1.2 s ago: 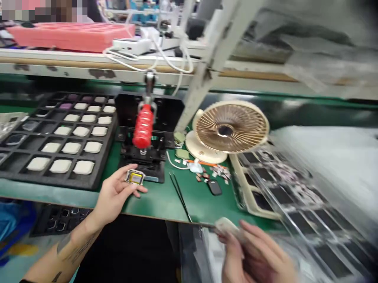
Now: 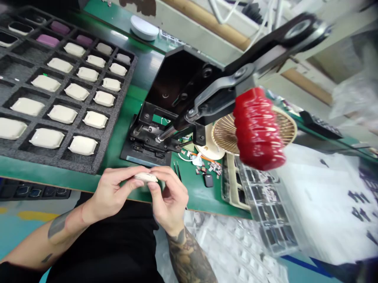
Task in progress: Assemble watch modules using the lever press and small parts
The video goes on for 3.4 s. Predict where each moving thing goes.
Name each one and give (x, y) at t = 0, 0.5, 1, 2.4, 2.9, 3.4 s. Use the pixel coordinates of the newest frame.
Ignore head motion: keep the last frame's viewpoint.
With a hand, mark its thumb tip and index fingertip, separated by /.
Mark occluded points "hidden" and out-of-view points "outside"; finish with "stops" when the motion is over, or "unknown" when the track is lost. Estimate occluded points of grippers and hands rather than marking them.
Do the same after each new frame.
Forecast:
watch body with yellow battery: (146, 179) (142, 183) (146, 187) hidden hidden (103, 216)
beige watch back cover: (146, 177) (142, 181) (146, 185) hidden hidden (104, 214)
red-handled press lever: (258, 130) (334, 72) hidden hidden hidden hidden
left hand: (144, 178)/(151, 169) (148, 186)/(145, 176) (144, 191)/(152, 178) unknown

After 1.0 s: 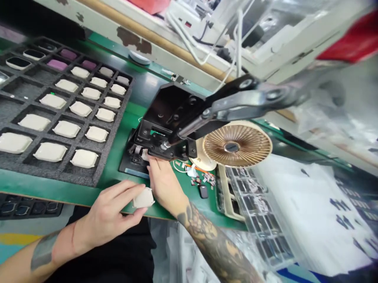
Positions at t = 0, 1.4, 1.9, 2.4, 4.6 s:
watch body with yellow battery: (143, 199) hidden hidden (100, 231) (162, 201)
beige watch back cover: (143, 197) hidden hidden (101, 228) (162, 199)

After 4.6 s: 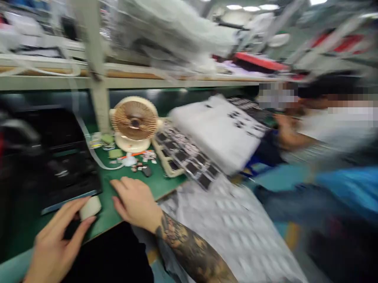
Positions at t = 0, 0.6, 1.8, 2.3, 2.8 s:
watch body with yellow battery: (90, 209) (62, 208) hidden hidden (80, 212)
beige watch back cover: (90, 208) (61, 206) hidden hidden (80, 211)
black tweezers: hidden (110, 185) (115, 190) (109, 185) (130, 192)
left hand: (91, 217)/(90, 201) (65, 213)/(62, 197) unknown
right hand: (114, 197)/(113, 186) (112, 193)/(112, 182) (139, 179)/(142, 169) (110, 196)/(112, 186) (93, 201)/(86, 190)

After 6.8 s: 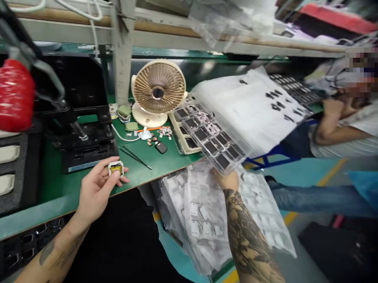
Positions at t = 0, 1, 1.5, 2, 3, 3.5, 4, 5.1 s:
watch body with yellow battery: (116, 169) (117, 170) (117, 171) (118, 172) (111, 167) (103, 164) (107, 168) (110, 175)
black tweezers: (136, 157) (136, 157) (141, 174) (153, 159) (136, 163) (142, 157) (138, 158) (136, 160)
left hand: (121, 168)/(120, 158) (121, 171)/(119, 166) unknown
right hand: (215, 167)/(216, 166) (198, 179)/(198, 170) (137, 176)/(133, 177) (144, 157)/(142, 153) (130, 165)/(127, 163) (134, 157)/(133, 152) (130, 158)/(129, 156) (147, 157)/(134, 153)

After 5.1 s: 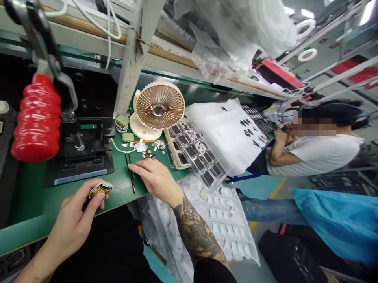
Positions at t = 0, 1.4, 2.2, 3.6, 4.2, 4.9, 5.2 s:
watch body with yellow battery: (101, 189) (87, 181) (95, 184) (101, 189) (71, 192) hidden hidden
beige watch back cover: (204, 194) hidden (101, 180) (105, 185) (77, 185) hidden hidden
left hand: (103, 191)/(106, 184) (98, 186)/(90, 164) (97, 191)/(99, 167) (97, 192)/(101, 180) (79, 193)/(79, 183) unknown
right hand: (141, 171)/(128, 165) (201, 192)/(205, 192) (105, 187)/(91, 183) (106, 185)/(99, 184) (95, 175)/(94, 176) (180, 161)/(178, 157) (198, 150)/(194, 148)

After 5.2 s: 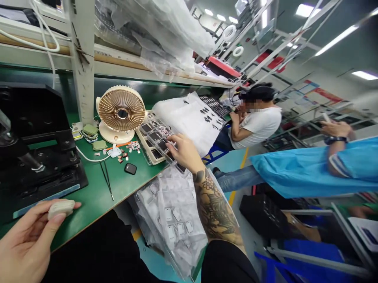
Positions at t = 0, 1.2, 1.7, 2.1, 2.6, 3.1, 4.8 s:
watch body with yellow battery: hidden hidden hidden hidden (60, 204) (65, 207) (43, 210)
beige watch back cover: hidden hidden hidden hidden (59, 202) (65, 206) (42, 209)
red-handled press lever: (32, 123) (32, 123) (32, 123) (32, 123) (32, 123) (32, 123) outside
right hand: (167, 143)/(165, 141) (158, 118)/(153, 116) (145, 115)/(148, 111) (161, 117)/(157, 116) (95, 194)/(91, 194) (72, 205)/(72, 204) outside

